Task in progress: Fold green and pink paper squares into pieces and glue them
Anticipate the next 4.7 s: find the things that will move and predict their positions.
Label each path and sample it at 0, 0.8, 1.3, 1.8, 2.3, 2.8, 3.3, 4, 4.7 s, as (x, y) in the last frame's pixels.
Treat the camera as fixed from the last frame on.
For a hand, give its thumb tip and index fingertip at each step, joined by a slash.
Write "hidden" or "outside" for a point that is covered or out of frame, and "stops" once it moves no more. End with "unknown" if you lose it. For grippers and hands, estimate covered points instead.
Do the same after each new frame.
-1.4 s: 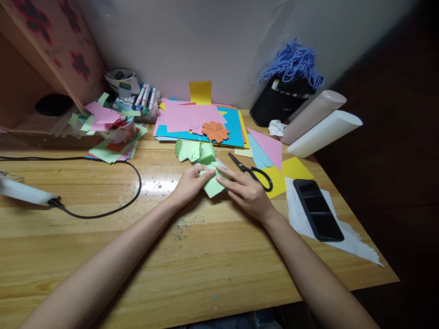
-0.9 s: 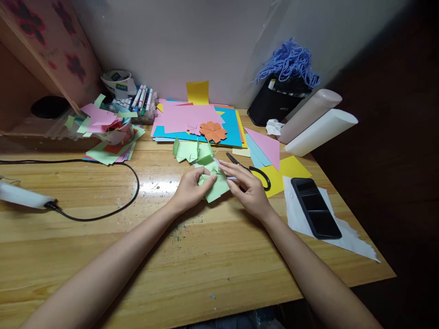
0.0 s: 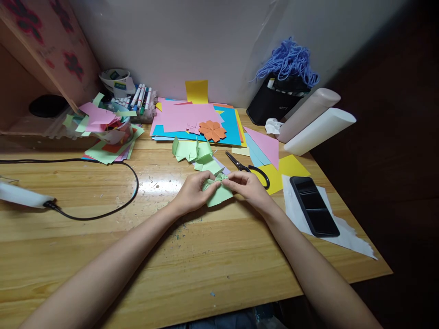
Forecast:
folded green paper piece: (218, 190) (218, 191) (219, 190) (219, 178) (223, 173) (223, 173) (221, 174) (222, 170) (218, 175)
left hand: (220, 182)/(216, 187) (220, 183)/(217, 187) (223, 184)/(219, 184) (221, 183)/(214, 171) (223, 180)/(222, 186) (222, 178)/(218, 185) (219, 174)/(217, 177) (220, 178)/(217, 180) (219, 175)/(218, 172)
right hand: (224, 183)/(223, 185) (225, 179)/(226, 186) (225, 180)/(230, 186) (224, 184)/(225, 182) (229, 177)/(237, 183) (228, 177)/(230, 180) (228, 176)/(229, 166) (232, 176)/(232, 160) (235, 176)/(224, 166)

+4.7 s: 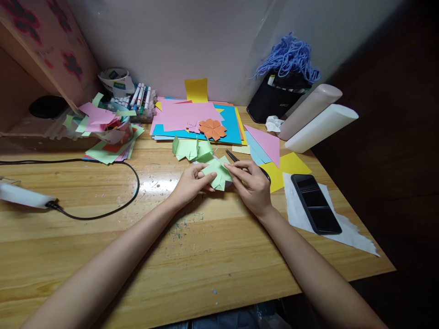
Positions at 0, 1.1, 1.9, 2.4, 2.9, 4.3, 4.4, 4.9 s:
folded green paper piece: (218, 174) (215, 181) (217, 184) (217, 188) (217, 193) (188, 153) (177, 153) (175, 155)
left hand: (219, 174)/(218, 171) (219, 174)/(219, 182) (219, 180)/(216, 186) (223, 184)/(217, 191) (223, 188)/(216, 194) (189, 158)/(178, 153) (182, 160)/(168, 153) (214, 182)/(220, 177)
right hand: (235, 175)/(224, 164) (227, 180)/(218, 174) (226, 180)/(228, 182) (224, 184)/(230, 185) (223, 181)/(226, 187) (242, 162)/(239, 165) (237, 167)/(235, 172) (239, 168)/(227, 164)

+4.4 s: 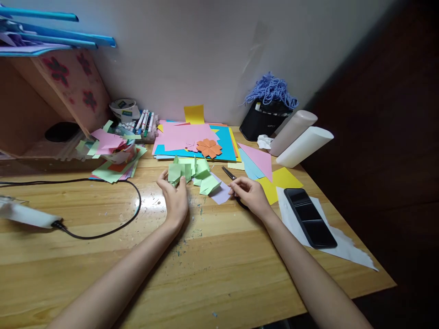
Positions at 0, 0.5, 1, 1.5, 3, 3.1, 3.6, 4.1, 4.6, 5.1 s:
creased pink paper square: (259, 159) (259, 159) (259, 158) (260, 159) (214, 184) (213, 185) (210, 188) (212, 186) (215, 188) (251, 165)
left hand: (182, 178)/(169, 171) (212, 198)/(218, 194) (208, 195)/(216, 193) (213, 202)/(221, 200) (204, 183)/(210, 204) (200, 182)/(207, 207) (200, 182)/(203, 207) (220, 196)/(217, 191) (213, 199)/(213, 205) (212, 188)/(218, 198)
right hand: (232, 184)/(231, 188) (235, 185)/(224, 181) (269, 178)/(267, 172) (271, 175)/(268, 172) (221, 205)/(222, 179) (221, 205)/(222, 180) (222, 203)/(221, 186) (224, 199)/(222, 182) (223, 203)/(220, 181) (264, 173)/(256, 174)

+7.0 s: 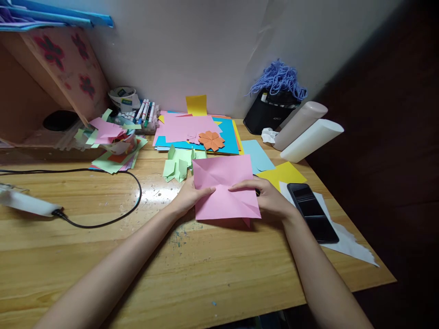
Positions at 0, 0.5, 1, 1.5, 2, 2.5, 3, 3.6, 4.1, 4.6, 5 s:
creased pink paper square: (225, 187) (225, 178) (226, 181) (226, 182) (226, 184) (226, 183) (227, 185) (218, 219) (218, 206) (217, 206) (217, 202)
left hand: (217, 188)/(216, 179) (215, 185)/(218, 183) (218, 186)/(223, 182) (217, 185)/(219, 179) (219, 186)/(219, 188) (217, 183)/(218, 187) (218, 185)/(216, 193) (226, 201)/(208, 209) (222, 188)/(210, 201) (225, 193)/(218, 202) (221, 187)/(212, 198)
right hand: (239, 200)/(231, 192) (242, 190)/(234, 187) (241, 185)/(235, 187) (235, 186)/(239, 188) (241, 176)/(242, 177) (244, 173)/(244, 171) (246, 174)/(252, 165) (230, 195)/(234, 187) (229, 185)/(229, 188) (228, 183)/(230, 189) (236, 179)/(242, 177)

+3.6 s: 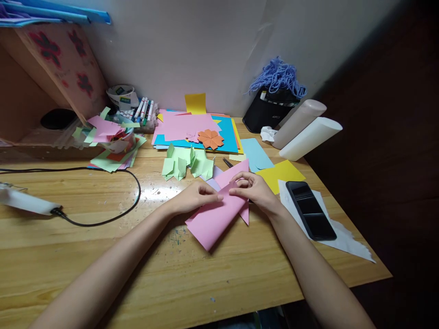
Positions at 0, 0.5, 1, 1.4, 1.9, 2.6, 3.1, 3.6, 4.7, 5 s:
creased pink paper square: (217, 217) (217, 204) (217, 204) (216, 200) (216, 201) (216, 202) (216, 202) (216, 198) stops
left hand: (225, 199)/(207, 207) (221, 186)/(209, 199) (224, 191)/(218, 200) (220, 185)/(211, 196) (220, 185)/(209, 198) (220, 186)/(209, 198) (219, 186)/(211, 200) (215, 182)/(210, 195) stops
right hand: (230, 193)/(233, 185) (228, 183)/(228, 186) (228, 181)/(229, 187) (235, 177)/(241, 175) (235, 177)/(242, 178) (232, 179)/(238, 184) (232, 178)/(239, 183) (224, 190)/(224, 179) (230, 179)/(233, 189) (232, 178)/(235, 187)

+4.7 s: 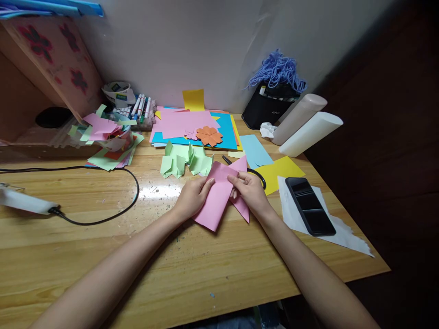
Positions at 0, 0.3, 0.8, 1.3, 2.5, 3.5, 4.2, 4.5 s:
creased pink paper square: (216, 196) (215, 196) (214, 196) (210, 188) (217, 170) (242, 161) (233, 171) (230, 165)
left hand: (214, 181)/(210, 192) (214, 181)/(209, 193) (214, 180)/(207, 193) (207, 173)/(204, 186) (210, 176)/(205, 188) (215, 180)/(210, 197) (219, 185)/(220, 197) (218, 184)/(219, 197)
right hand: (228, 176)/(232, 186) (231, 175)/(234, 184) (230, 175)/(232, 180) (218, 188)/(218, 192) (219, 195)/(225, 197) (236, 172)/(247, 190) (231, 179)/(225, 186) (242, 169)/(238, 175)

